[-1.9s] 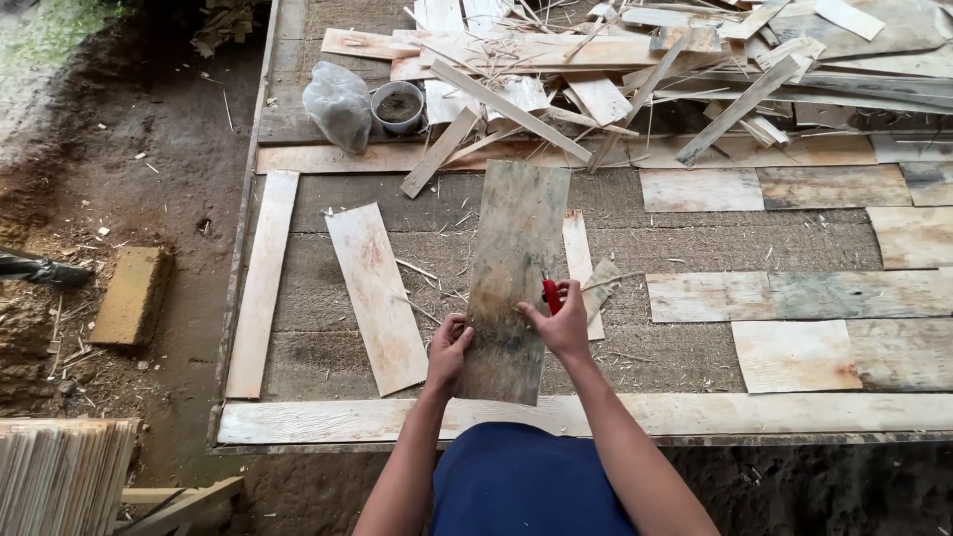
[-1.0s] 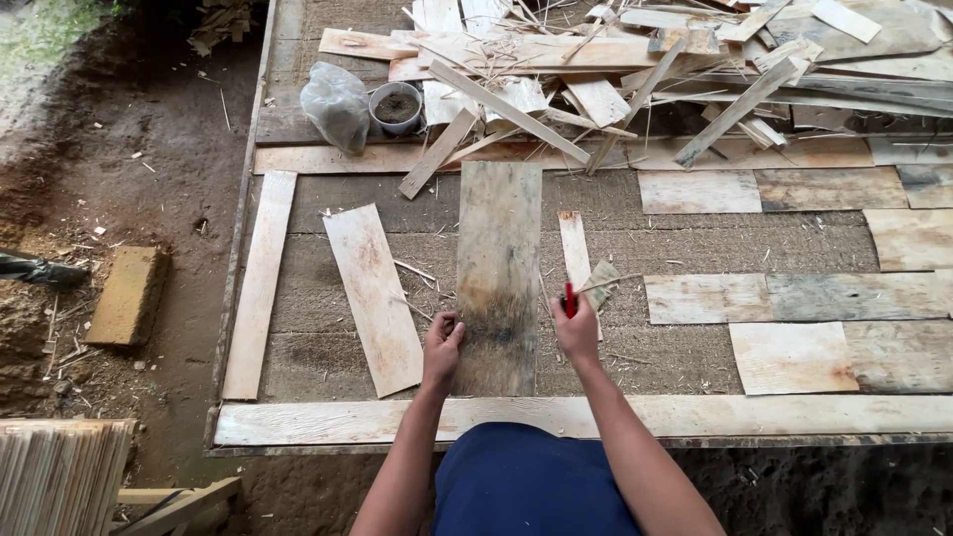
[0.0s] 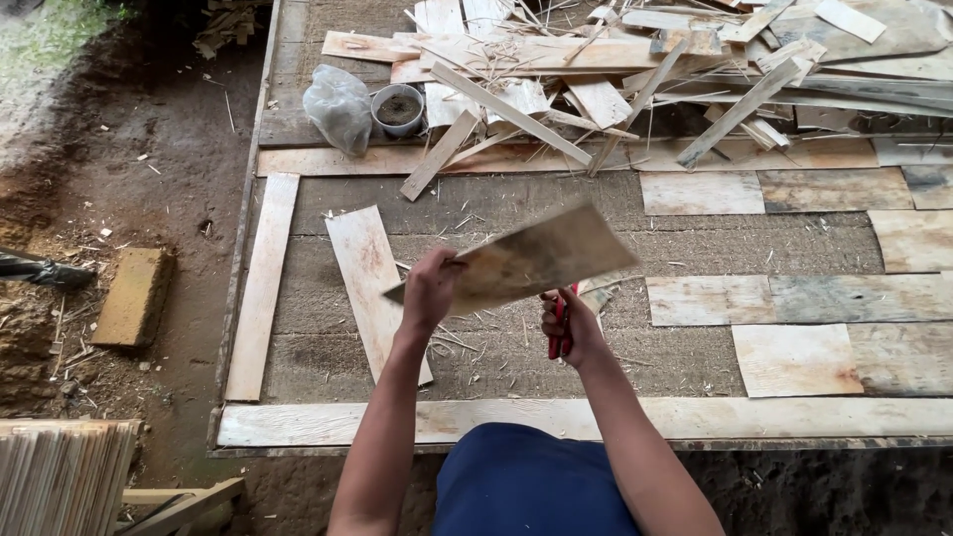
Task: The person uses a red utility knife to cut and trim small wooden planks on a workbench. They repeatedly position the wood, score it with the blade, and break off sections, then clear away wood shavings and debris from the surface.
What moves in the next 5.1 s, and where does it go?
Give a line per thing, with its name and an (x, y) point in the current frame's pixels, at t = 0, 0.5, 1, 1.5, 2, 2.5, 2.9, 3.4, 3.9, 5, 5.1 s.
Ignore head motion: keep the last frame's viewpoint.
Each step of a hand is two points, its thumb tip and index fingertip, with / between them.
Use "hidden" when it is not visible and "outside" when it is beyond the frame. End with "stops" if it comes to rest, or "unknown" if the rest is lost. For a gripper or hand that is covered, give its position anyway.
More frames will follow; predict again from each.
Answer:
dark-stained wide wooden plank: (514, 261) (489, 269) (486, 288) (475, 276) stops
red utility knife: (560, 319) (554, 333) (550, 325) (544, 297) (509, 238) (499, 231) (501, 249) (506, 267) (512, 284) (522, 315) (521, 314)
left hand: (468, 269)/(460, 259) (465, 269)/(456, 270) (480, 297)/(458, 296) (498, 306)/(489, 267) stops
right hand: (558, 284)/(544, 296) (522, 338)/(525, 328) (523, 334)/(528, 324) (521, 308)/(532, 308) (490, 242)/(504, 254) (489, 240)/(502, 250) (488, 259)/(501, 271) (498, 285)/(506, 292) (498, 301)/(510, 309) (506, 325)/(522, 336) (506, 327)/(520, 337)

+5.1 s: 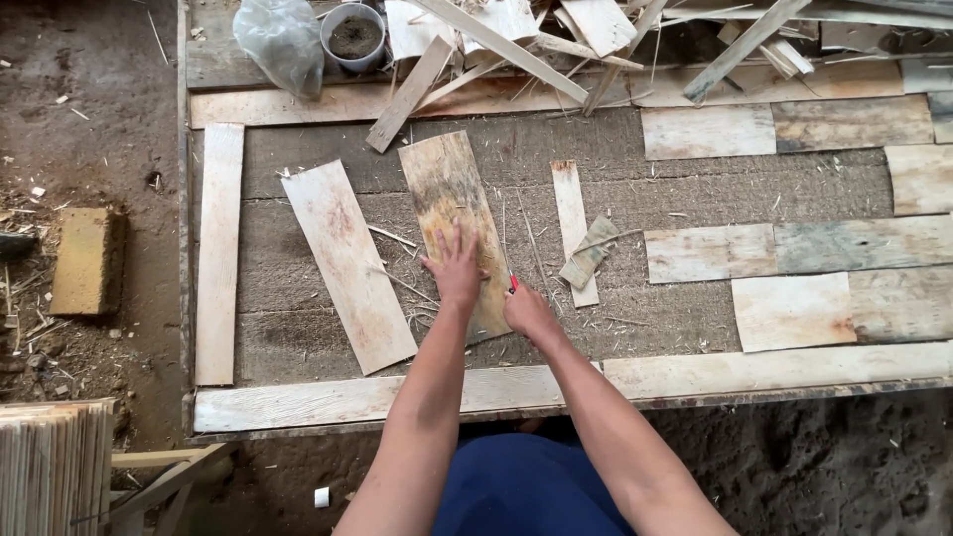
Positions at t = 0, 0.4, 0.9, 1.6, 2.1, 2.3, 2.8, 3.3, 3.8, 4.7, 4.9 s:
red utility knife: (512, 284) (513, 286) (519, 298) (524, 310) (531, 329) (535, 338) (541, 320) (546, 302) (516, 276) (529, 319) (529, 327)
left hand: (488, 276)/(476, 233) (500, 296)/(490, 254) (501, 296)/(490, 254) (501, 296)/(491, 255) (501, 296)/(490, 254) (500, 297)/(490, 254) (503, 298)/(492, 264) (506, 309)/(494, 265) stops
right hand: (496, 301)/(511, 308) (496, 298)/(514, 302) (502, 316)/(516, 320) (508, 328)/(522, 333) (520, 342)/(530, 348) (522, 353)/(533, 359) (530, 331)/(540, 342) (532, 313)/(542, 322) (502, 290)/(512, 299) (514, 334)/(523, 342) (516, 342)/(525, 349)

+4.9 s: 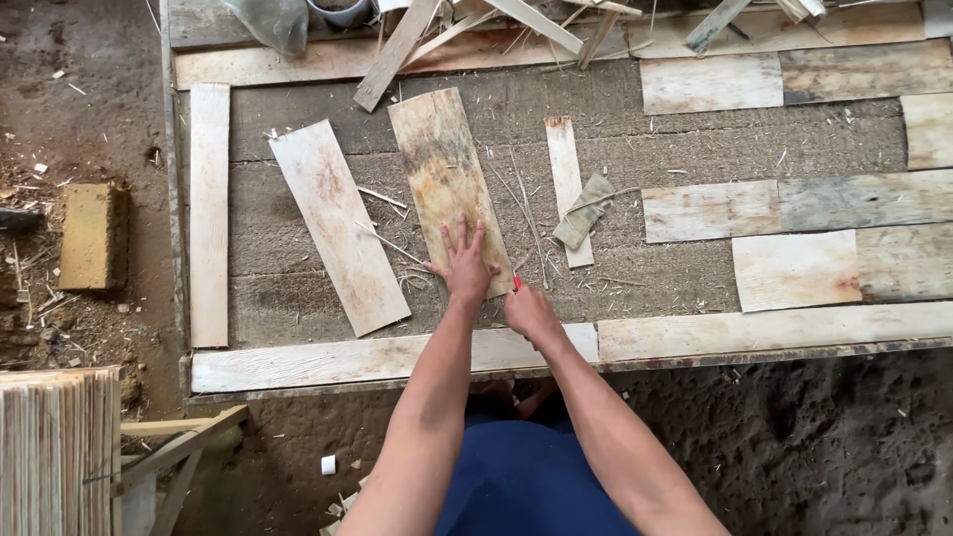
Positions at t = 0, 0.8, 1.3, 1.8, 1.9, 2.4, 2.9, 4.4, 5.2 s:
dark-stained wide wooden plank: (451, 197) (451, 197) (451, 197) (456, 199) (460, 193) (498, 167) (548, 166) (577, 205) (609, 237)
red utility knife: (517, 284) (522, 304) (531, 316) (562, 315) (569, 310) (634, 282) (758, 253) (722, 255) (758, 239)
left hand: (499, 271)/(482, 225) (500, 271)/(482, 224) (494, 272)/(460, 225) (438, 238)/(431, 230) (437, 239)/(431, 229) (486, 236)/(483, 226) (560, 239)/(549, 233) (532, 210)/(545, 199) (503, 246)/(492, 250)
right hand: (502, 299)/(513, 307) (516, 313)/(524, 322) (521, 321)/(526, 337) (540, 318)/(543, 318) (545, 305)/(549, 303) (606, 294)/(607, 289) (728, 250)/(724, 245) (689, 245)/(707, 251) (728, 234)/(735, 231)

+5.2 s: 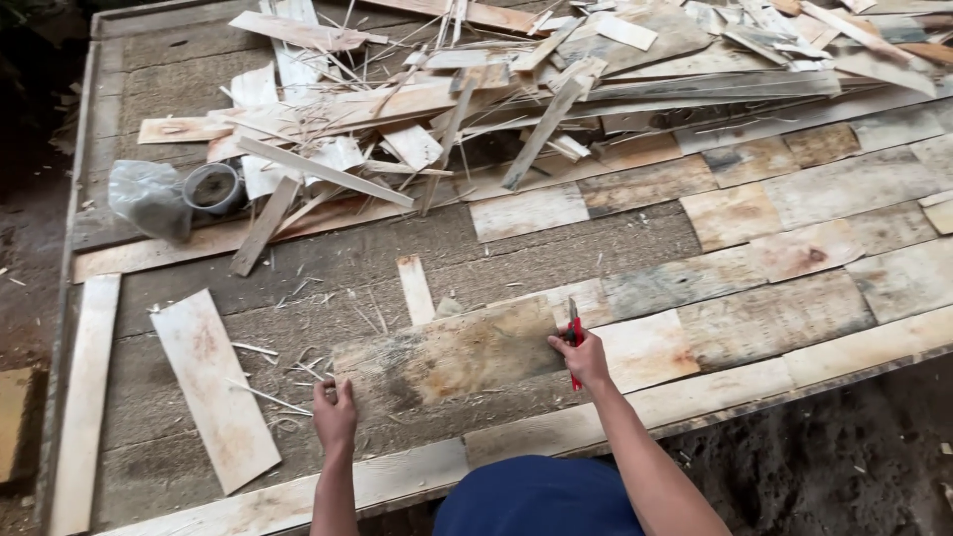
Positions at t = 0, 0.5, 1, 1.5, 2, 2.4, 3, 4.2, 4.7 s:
dark-stained wide wooden plank: (450, 356) (539, 327) (607, 277) (613, 244) stops
red utility knife: (575, 338) (664, 319) (723, 268) (719, 226) stops
left hand: (347, 381)/(339, 387) (457, 358)/(433, 344) (535, 300)/(511, 283) (543, 274)/(523, 257) stops
right hand: (549, 337)/(557, 333) (642, 316)/(642, 311) (702, 266)/(703, 260) (702, 231)/(701, 225) stops

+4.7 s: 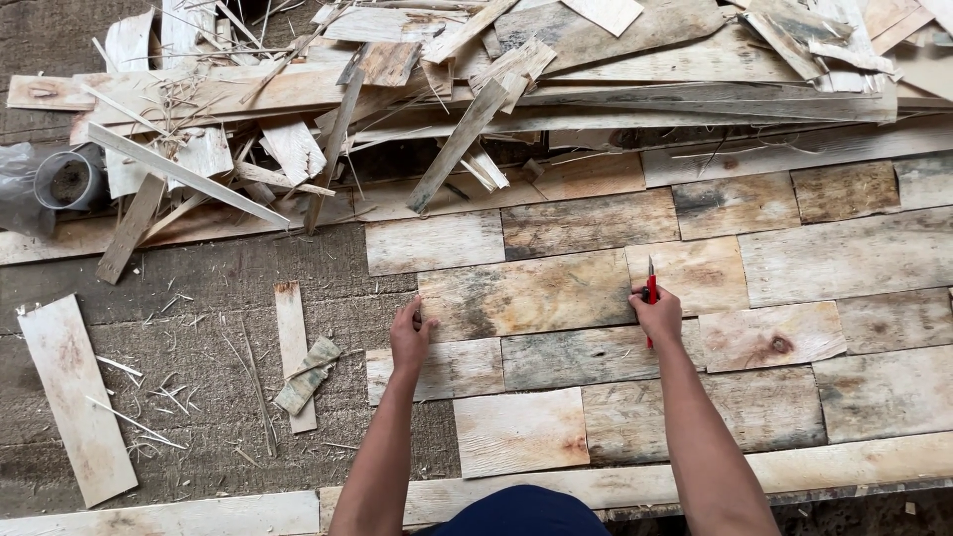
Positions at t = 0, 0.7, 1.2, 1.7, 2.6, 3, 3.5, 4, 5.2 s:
red utility knife: (651, 292) (653, 291) (532, 361) (518, 371) (519, 373) (514, 385) (419, 419) (386, 432) (253, 451)
small greenish wood scrap: (307, 374) (307, 374) (307, 374) (307, 374) (307, 374) (307, 374) (296, 367) (284, 354) (207, 389)
left hand: (437, 323)/(419, 298) (435, 327)/(413, 306) (400, 380)/(366, 362) (398, 392)/(372, 372) (375, 394)/(360, 378) (317, 402)/(288, 380) (296, 400)/(282, 376) (273, 384)/(275, 372) (235, 413)/(230, 400)
right hand: (629, 297)/(632, 289) (628, 296)/(633, 292) (513, 368)/(515, 363) (500, 380)/(505, 370) (498, 379)/(503, 370) (494, 386)/(496, 378) (399, 424)/(404, 417) (366, 436)/(370, 427) (211, 452)/(243, 444)

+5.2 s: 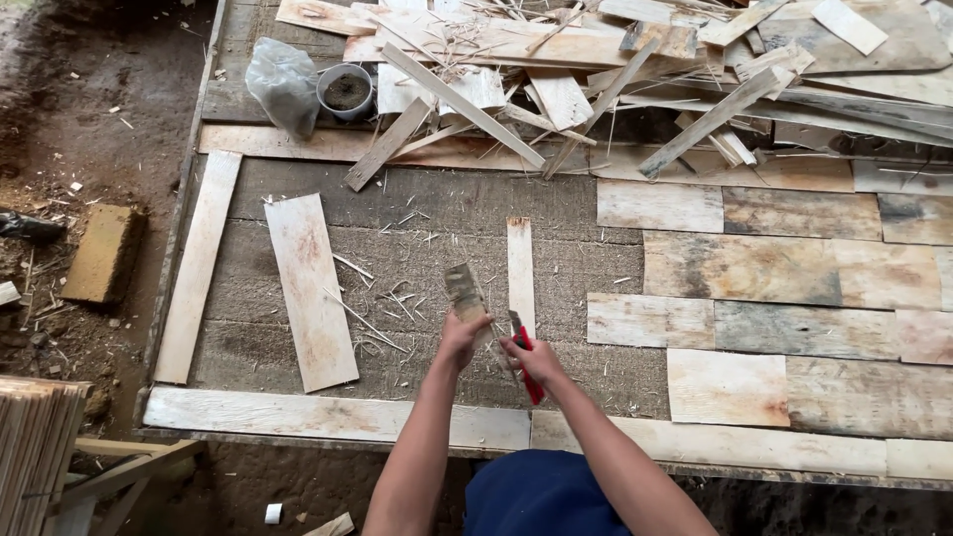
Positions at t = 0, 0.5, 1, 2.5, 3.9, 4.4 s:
red utility knife: (524, 351) (503, 335) (477, 335) (509, 268) (563, 313) (600, 341)
small greenish wood scrap: (466, 293) (429, 304) (415, 325) (437, 309) (293, 308) (329, 389)
pale wide plank with reddish stain: (311, 293) (311, 293) (311, 293) (311, 293) (294, 272) (319, 332)
narrow pale wood strip: (521, 283) (521, 283) (521, 283) (521, 283) (556, 291) (572, 303)
left hand: (497, 318)/(483, 308) (462, 333)/(450, 318) (449, 338)/(438, 331) (442, 316)/(441, 307) (306, 336)/(282, 324) (348, 398)/(338, 397)
right hand: (495, 343)/(503, 347) (487, 355)/(499, 348) (473, 350)/(477, 342) (493, 274)/(492, 283) (546, 319)/(555, 315) (595, 350)/(592, 338)

